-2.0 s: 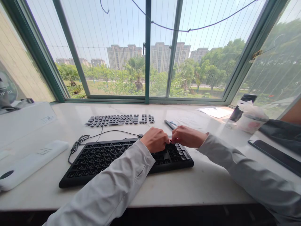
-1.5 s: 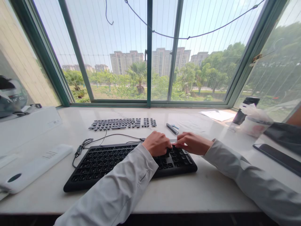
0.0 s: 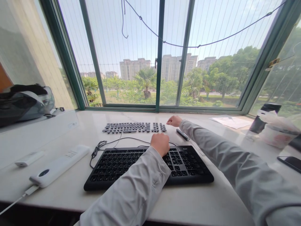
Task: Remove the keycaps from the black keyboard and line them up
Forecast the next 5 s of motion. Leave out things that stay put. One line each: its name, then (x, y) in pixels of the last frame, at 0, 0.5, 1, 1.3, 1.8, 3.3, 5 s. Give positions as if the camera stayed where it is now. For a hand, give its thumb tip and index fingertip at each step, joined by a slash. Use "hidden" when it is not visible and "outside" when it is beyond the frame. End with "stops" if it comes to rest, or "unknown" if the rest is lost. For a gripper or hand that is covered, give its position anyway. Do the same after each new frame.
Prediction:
black keycap: hidden (164, 125) (164, 125) (165, 123) (182, 131) (189, 150) (187, 155)
left hand: (167, 143)/(166, 142) (169, 142)/(167, 142) (169, 142)/(167, 143) (169, 141)/(167, 142) (180, 141)/(178, 134) (188, 159)/(188, 156) unknown
right hand: (167, 123)/(168, 123) (165, 124)/(166, 123) (164, 123)/(166, 122) (166, 122)/(167, 122) (181, 130)/(183, 135) (189, 146)/(188, 149) (189, 157)/(187, 157)

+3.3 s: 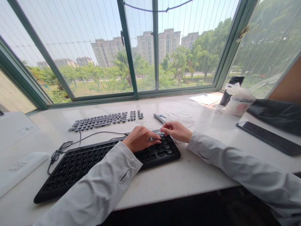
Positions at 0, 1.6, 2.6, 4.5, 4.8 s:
black keycap: (161, 134) (159, 138) (160, 141) hidden hidden
right hand: (160, 130)/(162, 132) (160, 140)/(160, 141) (160, 143)/(170, 147) (142, 109)/(144, 108) (146, 109)/(151, 110)

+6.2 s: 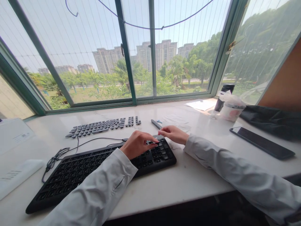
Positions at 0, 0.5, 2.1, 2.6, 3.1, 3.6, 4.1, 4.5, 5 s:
black keycap: (159, 143) (158, 149) (158, 149) (157, 150) (159, 145) hidden hidden hidden hidden
left hand: (157, 146)/(159, 143) (157, 152)/(159, 151) unknown
right hand: (157, 133)/(158, 136) (157, 135)/(159, 137) (161, 150)/(163, 151) (161, 154)/(168, 155) (162, 147)/(160, 148) (161, 150)/(158, 150) (156, 138)/(157, 141) (144, 119)/(147, 120) (142, 119)/(143, 118)

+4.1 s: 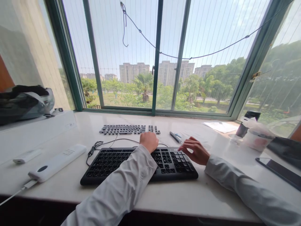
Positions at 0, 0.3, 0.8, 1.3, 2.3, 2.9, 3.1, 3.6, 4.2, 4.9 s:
black keycap: hidden hidden (160, 132) (163, 128) (183, 158) (183, 165) stops
right hand: (180, 149)/(179, 152) (165, 130)/(167, 131) (160, 130)/(161, 129) (163, 129)/(164, 129) (184, 158)/(182, 162) (184, 165)/(181, 164) (183, 166)/(181, 164) (182, 166)/(180, 165) (183, 166)/(181, 164) (183, 165)/(184, 168)

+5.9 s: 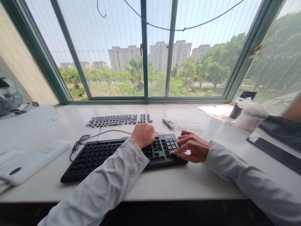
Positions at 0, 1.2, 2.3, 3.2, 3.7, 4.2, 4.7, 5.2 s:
black keycap: (151, 121) (150, 121) (170, 152) (170, 157) stops
left hand: (154, 131)/(150, 135) (149, 130)/(148, 130) (168, 156)/(170, 154) (166, 158)/(169, 159) (166, 157)/(168, 159) (166, 157)/(167, 161) (166, 156)/(159, 159) (166, 154)/(158, 157)
right hand: (176, 155)/(173, 157) (152, 122)/(153, 121) (173, 154)/(171, 152) (174, 158)/(174, 158) stops

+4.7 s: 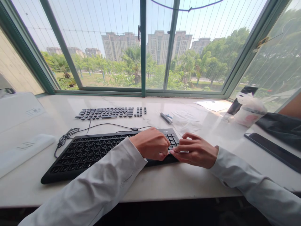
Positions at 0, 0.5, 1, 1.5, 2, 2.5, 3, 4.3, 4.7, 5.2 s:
black keycap: (145, 112) (145, 112) (145, 112) (145, 112) (145, 112) (145, 112) (145, 112) (145, 112) (145, 111) (162, 122)
left hand: (165, 152)/(157, 155) (165, 150)/(156, 153) (163, 151)/(157, 154) (163, 151)/(157, 154) (163, 154)/(158, 157) (162, 155)/(159, 157) (160, 138)/(157, 143) (138, 120)/(136, 120) (138, 119)/(137, 119) (146, 118)/(143, 121)
right hand: (175, 154)/(173, 155) (175, 154)/(175, 156) (175, 154)/(174, 156) (175, 154)/(174, 156) (176, 157)/(171, 154) (175, 158)/(169, 158) (178, 154)/(171, 152) (149, 114)/(150, 113) (147, 112)/(150, 115) (163, 124)/(165, 125)

